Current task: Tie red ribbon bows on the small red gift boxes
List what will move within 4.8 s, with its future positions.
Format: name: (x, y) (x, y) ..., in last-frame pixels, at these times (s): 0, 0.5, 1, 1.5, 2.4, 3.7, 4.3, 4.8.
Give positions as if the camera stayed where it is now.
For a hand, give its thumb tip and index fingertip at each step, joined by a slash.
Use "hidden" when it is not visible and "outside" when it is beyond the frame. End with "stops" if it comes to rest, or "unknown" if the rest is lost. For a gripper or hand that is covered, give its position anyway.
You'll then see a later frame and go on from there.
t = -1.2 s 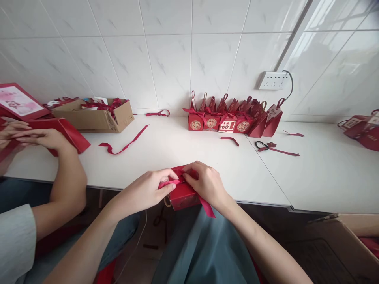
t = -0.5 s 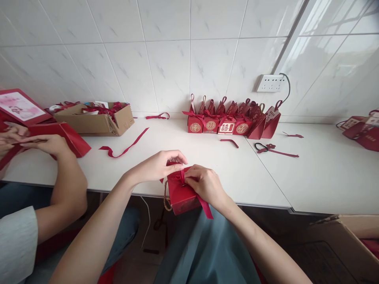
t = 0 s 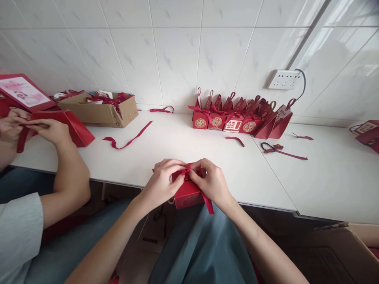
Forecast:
small red gift box: (188, 189) (196, 186) (200, 184) (203, 183) (202, 186) (198, 187) (199, 187) (193, 186)
red satin ribbon: (188, 170) (197, 169) (200, 170) (205, 166) (203, 173) (199, 174) (200, 174) (193, 173)
left hand: (184, 173)/(189, 173) (198, 173)/(198, 171) (199, 171)/(203, 172) (203, 163)/(203, 173) (204, 170)/(201, 177) (189, 171)/(187, 178) (190, 173)/(188, 179) (185, 173)/(183, 178)
right hand: (192, 171)/(190, 172) (201, 169)/(199, 172) (207, 166)/(203, 171) (214, 164)/(208, 164) (209, 174)/(210, 180) (204, 180)/(216, 187) (208, 179)/(219, 192) (203, 174)/(214, 187)

